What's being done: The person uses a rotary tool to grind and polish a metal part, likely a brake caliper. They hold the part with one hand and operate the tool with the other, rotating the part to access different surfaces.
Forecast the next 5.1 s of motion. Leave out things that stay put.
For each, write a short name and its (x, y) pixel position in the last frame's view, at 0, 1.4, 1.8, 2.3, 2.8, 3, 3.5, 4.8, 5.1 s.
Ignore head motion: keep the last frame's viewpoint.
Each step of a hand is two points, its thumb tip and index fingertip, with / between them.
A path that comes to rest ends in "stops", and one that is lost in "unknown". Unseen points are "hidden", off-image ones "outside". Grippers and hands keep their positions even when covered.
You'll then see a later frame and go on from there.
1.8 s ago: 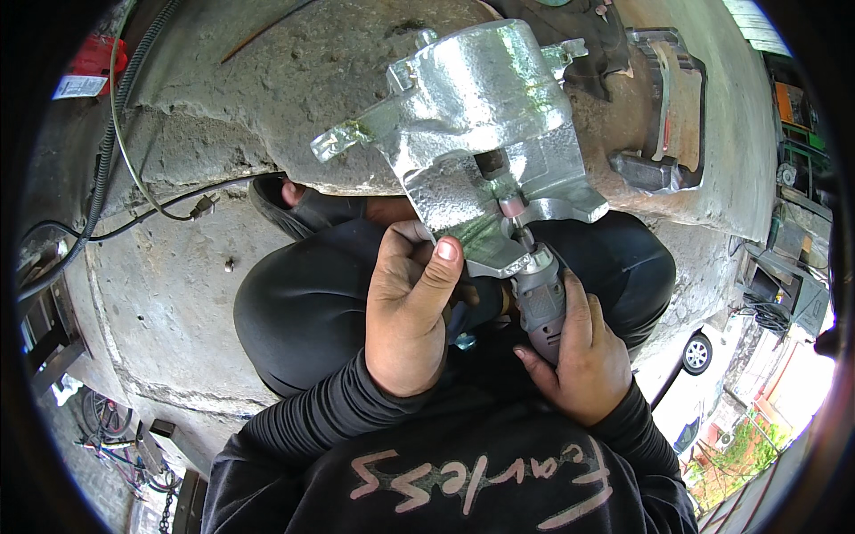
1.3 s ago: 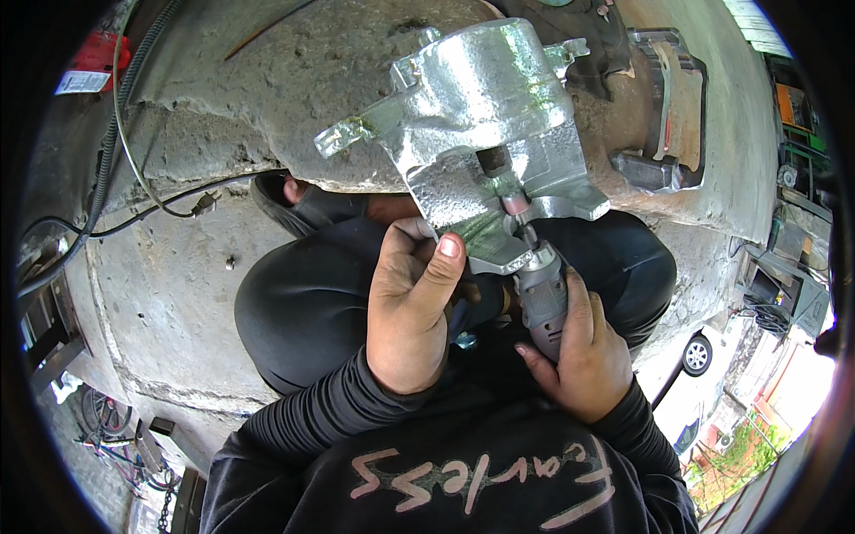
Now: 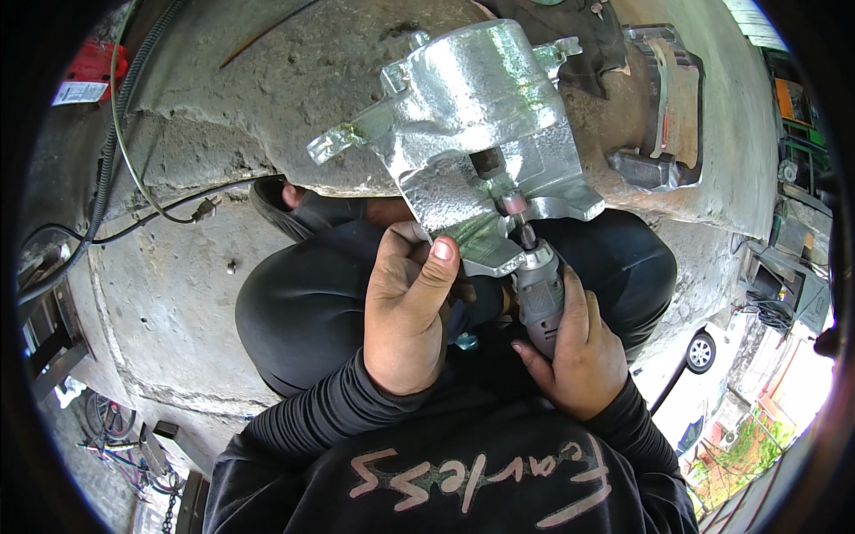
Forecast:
silver brake caliper: (474, 139) (479, 135) (473, 133) (466, 146) (454, 116) (452, 115) (461, 112) stops
gray rotary tool: (541, 298) (575, 292) (553, 289) (578, 297) (665, 272) (670, 233) (645, 182) (601, 168) (604, 169)
pink grinding stone bit: (513, 204) (578, 187) (524, 194) (548, 211) (626, 195) (569, 183) (496, 198) (453, 188) (455, 185)
left hand: (444, 232)/(446, 225) (440, 222)/(451, 205) (437, 223)/(445, 202) (431, 222)/(444, 204) (382, 186)/(393, 187) (353, 173)/(366, 178) (327, 220)/(338, 184) (364, 212)/(348, 170) (361, 210)/(348, 172)
right hand: (520, 349)/(571, 264) (535, 346)/(595, 266) (528, 339)/(573, 265) (554, 370)/(583, 268) (652, 339)/(656, 243) (669, 279)/(679, 189) (705, 211)/(662, 113) (674, 167)/(623, 110) (677, 170)/(625, 108)

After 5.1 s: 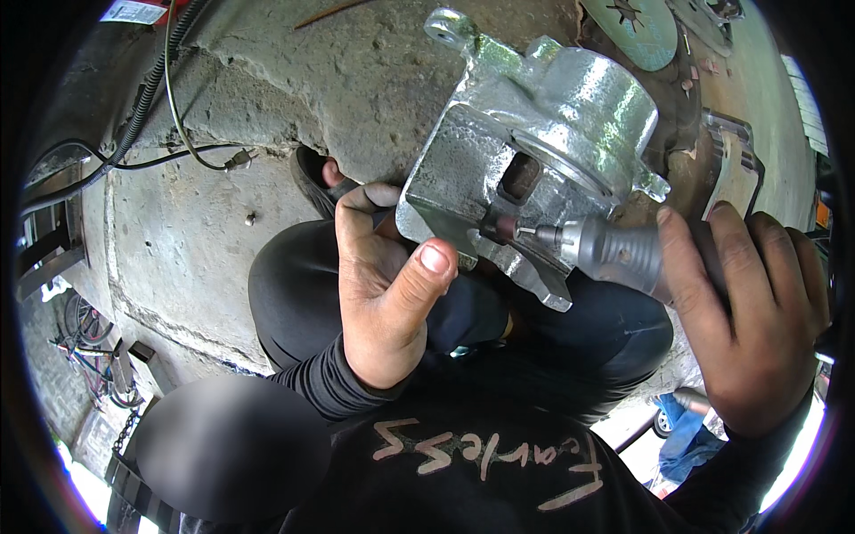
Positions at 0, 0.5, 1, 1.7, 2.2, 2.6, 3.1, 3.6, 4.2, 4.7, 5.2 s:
silver brake caliper: (530, 160) (531, 160) (531, 161) (532, 161) (531, 160) (533, 159) (549, 173) stops
gray rotary tool: (644, 260) (648, 270) (643, 277) (643, 279) (649, 271) (662, 304) (690, 379) (688, 390) (686, 368) stops
pink grinding stone bit: (504, 228) (509, 227) (503, 232) (503, 232) (526, 204) (583, 200) hidden hidden hidden hidden hidden
left hand: (416, 244)/(403, 184) (416, 243)/(404, 186) (425, 250)/(409, 186) (419, 246)/(407, 191) (416, 243)/(408, 188) (402, 245)/(393, 186) (343, 269)/(286, 219) (272, 266)/(243, 215) (481, 373)/(457, 250) (430, 281)/(458, 232) (423, 272)/(463, 235)
right hand: (707, 282)/(685, 215) (700, 305)/(686, 229) (690, 306)/(676, 237) (684, 310)/(674, 239) (693, 319)/(695, 233) (647, 359)/(692, 265) (715, 402)/(697, 338) (728, 368)/(724, 332) (707, 373)/(709, 311) stops

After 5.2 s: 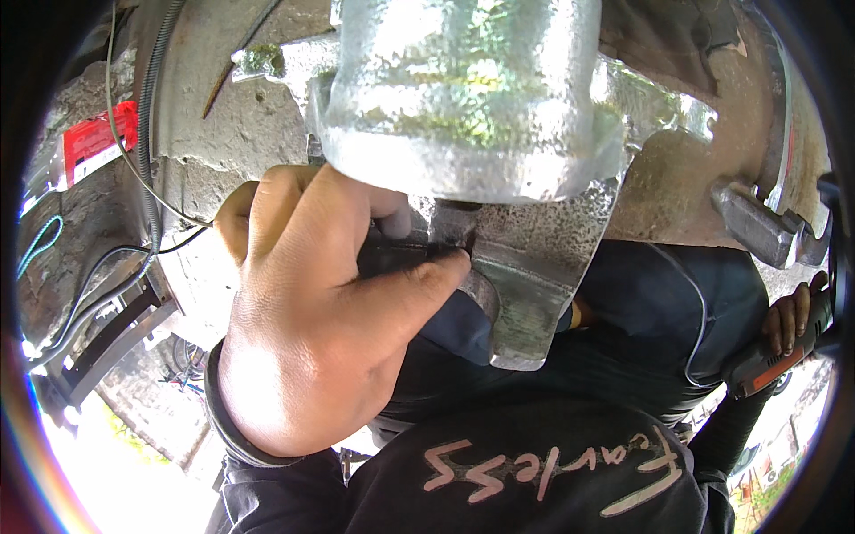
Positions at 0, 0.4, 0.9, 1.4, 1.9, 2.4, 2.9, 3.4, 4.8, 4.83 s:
gray rotary tool: (782, 350) (779, 349) (781, 346) (780, 335) (680, 458) (649, 454) (639, 465) (646, 427) (592, 437) (588, 434)
pink grinding stone bit: hidden hidden hidden hidden hidden (810, 392) (790, 417) (774, 386) (703, 469) (699, 465)
left hand: (396, 309)/(427, 261) (395, 306)/(426, 258) (405, 350)/(262, 188) (372, 376)/(351, 377) (630, 475)/(671, 379) (616, 447)/(629, 396) (612, 453)/(625, 410) (605, 453)/(629, 423) (533, 443)/(572, 436) (529, 441)/(568, 432)
right hand: (804, 358)/(810, 273) (805, 360)/(815, 266) (808, 351)/(814, 265) (808, 355)/(817, 268) outside/(711, 428) (706, 521)/(692, 460) (697, 526)/(680, 466) unknown

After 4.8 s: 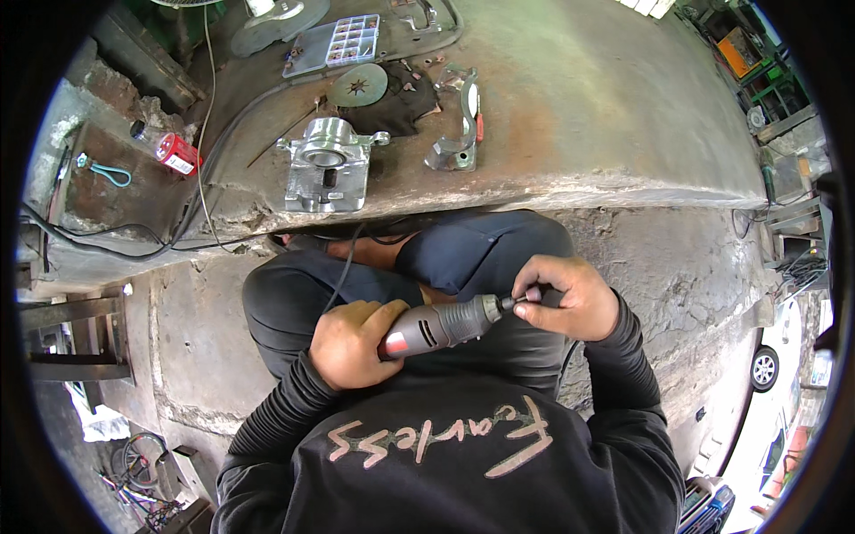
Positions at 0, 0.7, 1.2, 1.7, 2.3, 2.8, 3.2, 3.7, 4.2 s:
gray rotary tool: (436, 327) (441, 337) (435, 342) (452, 326) stops
left hand: (397, 352)/(405, 304) (405, 369)/(412, 316) (393, 388)/(429, 342) (426, 368)/(441, 333) (424, 372)/(441, 336) (422, 375)/(441, 337) stops
right hand: (522, 309)/(522, 294) (508, 325)/(511, 309) (523, 324)/(522, 309) (528, 299)/(518, 280) (527, 295)/(515, 280) (529, 310)/(517, 283) (531, 310)/(519, 284) (528, 309)/(519, 285) (525, 306)/(514, 284)

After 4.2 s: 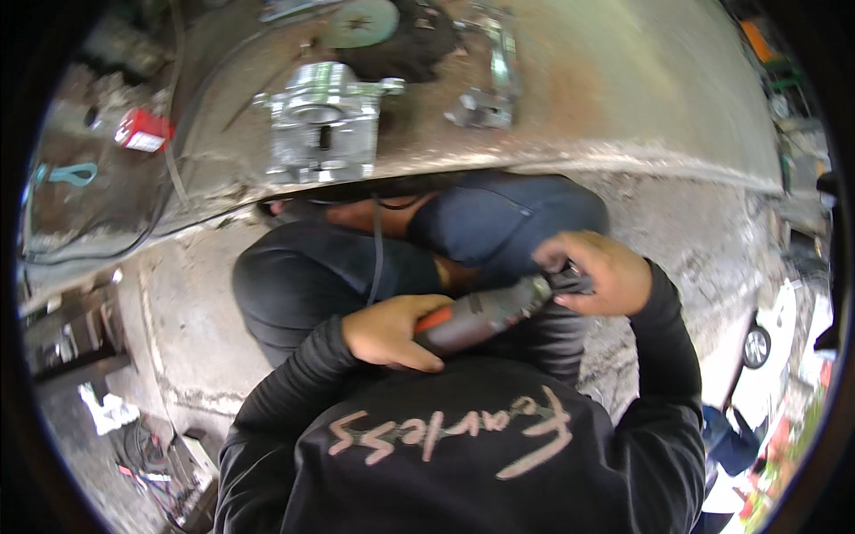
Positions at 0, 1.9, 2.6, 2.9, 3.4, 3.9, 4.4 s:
gray rotary tool: (478, 316) (470, 333) (446, 313) (449, 270) (411, 236) (422, 240) (428, 242)
pink grinding stone bit: hidden (564, 292) hidden hidden hidden (436, 48) (436, 48)
left hand: (438, 371)/(457, 319) (433, 388)/(457, 332) (411, 373)/(439, 317) (437, 366)/(452, 297) (423, 292)/(430, 244) (432, 299)/(435, 247) (430, 301)/(438, 249)
right hand: (561, 295)/(551, 270) (664, 262)/(584, 192) (670, 207)/(664, 206) (603, 146)/(593, 147) (425, 45)/(420, 35) outside (440, 1)/outside

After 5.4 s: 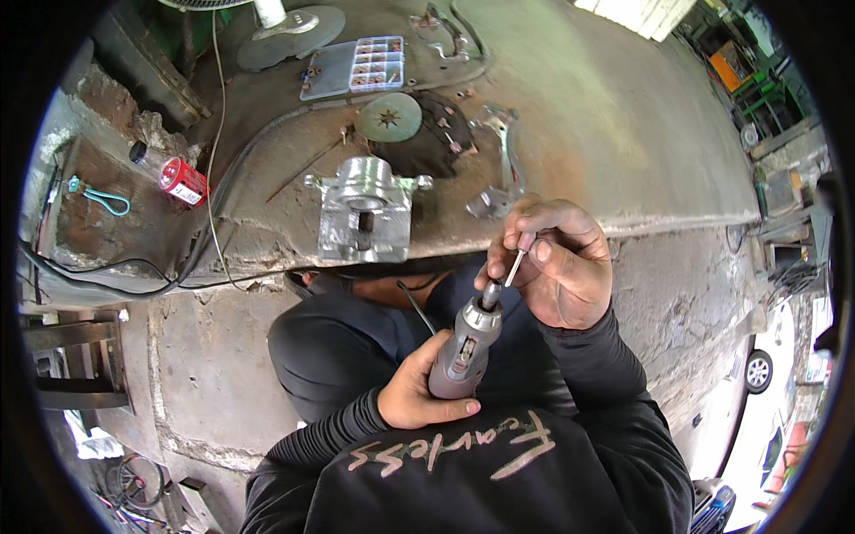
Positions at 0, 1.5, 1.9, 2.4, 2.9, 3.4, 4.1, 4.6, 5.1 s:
gray rotary tool: (465, 350) (502, 404) (504, 400) (508, 402) (518, 386) (506, 363) stops
slim pink grinding stone bit: (525, 243) (607, 366) (609, 360) (616, 362) (584, 299) (558, 275) stops
left hand: (477, 411)/(478, 355) (506, 455)/(509, 395) (510, 454)/(511, 393) (512, 454)/(515, 391) (523, 445)/(526, 383) (515, 423)/(513, 367) (515, 419)/(511, 366) stops
right hand: (540, 243)/(518, 223) (614, 372)/(614, 341) (627, 366)/(607, 334) (628, 370)/(614, 327) (603, 368)/(603, 274) (572, 332)/(564, 235) (576, 323)/(566, 239) (569, 320)/(563, 239) (575, 316)/(562, 237)

